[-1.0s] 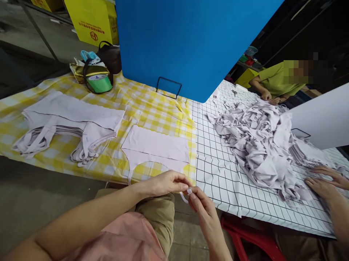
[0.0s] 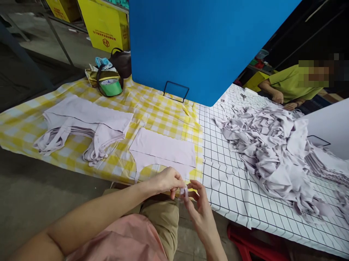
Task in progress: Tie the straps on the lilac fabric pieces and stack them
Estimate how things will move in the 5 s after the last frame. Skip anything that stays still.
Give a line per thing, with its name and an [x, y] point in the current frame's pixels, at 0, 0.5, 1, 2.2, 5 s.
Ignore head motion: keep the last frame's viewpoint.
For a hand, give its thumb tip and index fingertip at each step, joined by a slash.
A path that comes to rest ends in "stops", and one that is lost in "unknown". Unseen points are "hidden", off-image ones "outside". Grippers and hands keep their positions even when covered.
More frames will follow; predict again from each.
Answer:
left hand: [185, 186]/[182, 190] [181, 172]/[180, 174] [175, 158]/[175, 160] [176, 157]/[177, 159] [147, 164]/[151, 151]
right hand: [187, 194]/[187, 184] [188, 177]/[184, 179] [184, 159]/[182, 163] [186, 159]/[181, 161] [155, 189]/[152, 196]

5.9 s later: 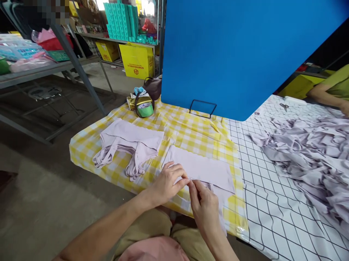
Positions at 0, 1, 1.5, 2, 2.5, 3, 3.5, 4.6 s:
left hand: [188, 179]/[187, 184] [183, 171]/[183, 173] [185, 169]/[185, 171] [185, 169]/[183, 172] [184, 169]/[182, 172] [184, 169]/[184, 171] [176, 174]/[184, 174] [177, 151]/[177, 149]
right hand: [190, 183]/[188, 194] [191, 171]/[190, 176] [193, 171]/[190, 173] [193, 170]/[188, 172] [192, 169]/[187, 171] [187, 168]/[185, 170] [181, 218]/[181, 208] [233, 162]/[231, 164]

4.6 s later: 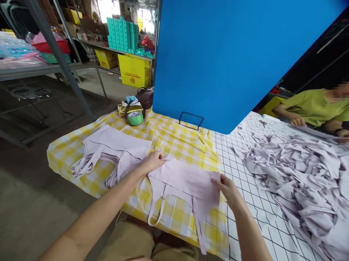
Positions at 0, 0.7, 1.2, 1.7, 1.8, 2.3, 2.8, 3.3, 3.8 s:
lilac camisole top: [184, 183] [179, 197] [182, 197] [100, 174] [100, 155] [124, 147] [119, 146] [116, 142] [116, 143]
left hand: [163, 161]/[163, 159] [139, 194]/[151, 198] [138, 189]/[152, 187] [46, 130]/[53, 134] [61, 121]/[66, 125] [105, 128]/[102, 132] [131, 143]/[132, 141] [142, 153]/[140, 147] [138, 149]/[138, 150]
right hand: [214, 175]/[213, 177] [215, 227]/[209, 226] [224, 224]/[218, 218] [144, 164]/[146, 173] [143, 151]/[146, 160] [150, 143]/[151, 146] [147, 148]/[148, 151] [144, 145]/[144, 149] [143, 144]/[142, 148]

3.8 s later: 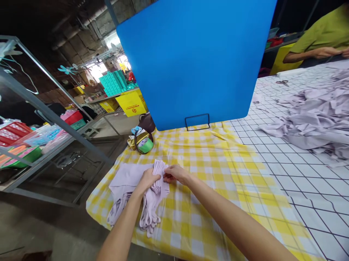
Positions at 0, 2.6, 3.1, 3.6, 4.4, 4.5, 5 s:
stack of lilac camisole tops: [140, 187] [198, 185] stops
left hand: [159, 176]/[159, 177] [173, 191]/[169, 179] [153, 208]/[156, 198] [152, 206]/[155, 201] [122, 176]/[121, 176] [123, 176]/[121, 177] [119, 174]/[118, 175]

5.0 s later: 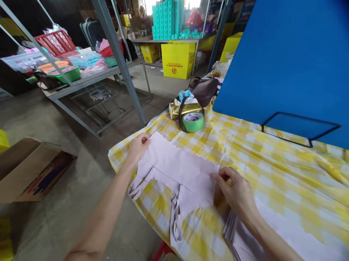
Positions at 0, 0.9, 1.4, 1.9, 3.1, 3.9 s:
lilac camisole top: [177, 170] [209, 151] [213, 149] outside hidden hidden
left hand: [150, 141]/[149, 142] [169, 127]/[171, 129] [167, 121]/[167, 124] [167, 136]/[167, 129] outside unknown
right hand: [215, 173]/[219, 180] [252, 155]/[252, 160] [263, 152]/[262, 157] unknown

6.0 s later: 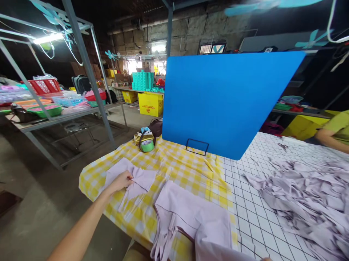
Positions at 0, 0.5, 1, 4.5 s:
lilac camisole top: hidden hidden [304, 257] [245, 150]
lilac camisole top: [133, 179] [160, 188] [238, 189] [243, 180]
left hand: [132, 182]/[132, 181] [167, 170]/[163, 169] [248, 174]/[239, 170] [241, 175]/[238, 176]

